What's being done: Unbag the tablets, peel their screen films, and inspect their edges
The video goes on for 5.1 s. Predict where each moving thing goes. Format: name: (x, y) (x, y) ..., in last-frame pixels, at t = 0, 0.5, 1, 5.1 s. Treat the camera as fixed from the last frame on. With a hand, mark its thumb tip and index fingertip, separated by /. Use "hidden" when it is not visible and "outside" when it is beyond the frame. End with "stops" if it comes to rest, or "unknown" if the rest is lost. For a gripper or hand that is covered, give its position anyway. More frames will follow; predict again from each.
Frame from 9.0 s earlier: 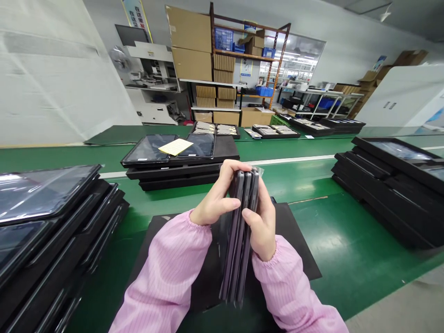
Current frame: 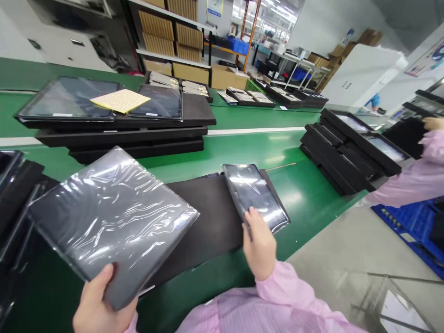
dark tablet with protective film: (255, 196) (249, 201) (252, 190) (246, 192)
right hand: (247, 223)/(240, 210) (269, 223)/(270, 205) (265, 200)/(267, 190) (214, 237)/(204, 234)

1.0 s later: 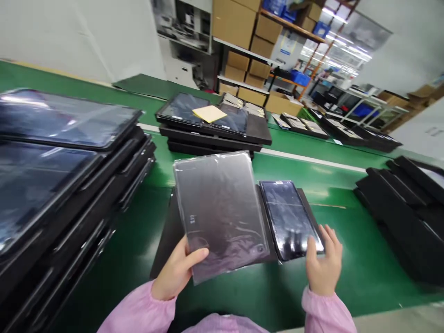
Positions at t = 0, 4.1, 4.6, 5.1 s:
dark tablet with protective film: (220, 215) hidden hidden (187, 219)
right hand: (306, 235)/(309, 225) (256, 250)/(261, 245) (244, 259)/(231, 246) (227, 266)/(220, 250)

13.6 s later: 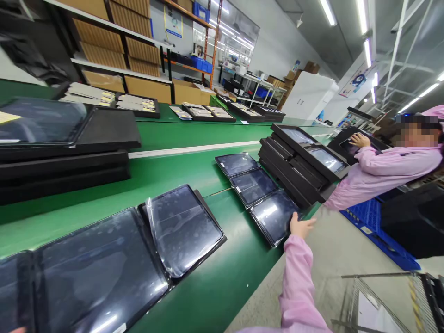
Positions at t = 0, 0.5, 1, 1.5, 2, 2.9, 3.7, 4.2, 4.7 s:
black foam tray with three tablets: (101, 276) (101, 276) (60, 306) (112, 274) (108, 285) (102, 290) stops
clear screen film: (14, 294) (14, 294) hidden outside outside outside outside outside outside
clear screen film: (101, 273) (101, 273) (54, 306) (108, 275) (99, 288) (84, 302) stops
right hand: (287, 206)/(291, 204) (255, 224)/(260, 210) (239, 220)/(251, 203) (206, 232)/(218, 218) (181, 227)/(194, 212) (12, 315)/(7, 331) outside/(64, 266) outside unknown

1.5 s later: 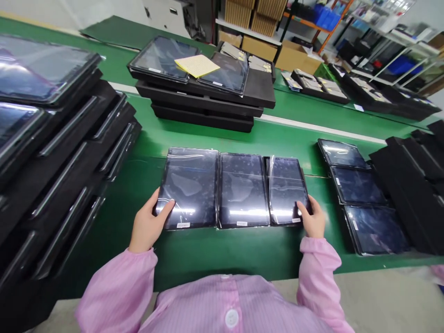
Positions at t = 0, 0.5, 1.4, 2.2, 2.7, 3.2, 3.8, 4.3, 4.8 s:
clear screen film: (189, 188) (191, 195) (196, 209) (212, 212) (181, 188) (183, 189) stops
clear screen film: (243, 189) (242, 193) (237, 196) (237, 196) (237, 196) (237, 196) (237, 196) (243, 191) (247, 198)
left hand: (172, 199)/(164, 187) (167, 213)/(159, 199) (163, 250)/(167, 213) (162, 252)/(162, 218) (159, 222)/(161, 213) (159, 220)/(161, 211) (158, 219)/(157, 207) (190, 218)/(206, 198) (220, 216)/(218, 195)
right hand: (297, 200)/(303, 195) (282, 185)/(290, 179) (210, 181)/(209, 187) (218, 162)/(236, 171) (184, 158)/(186, 151) unknown

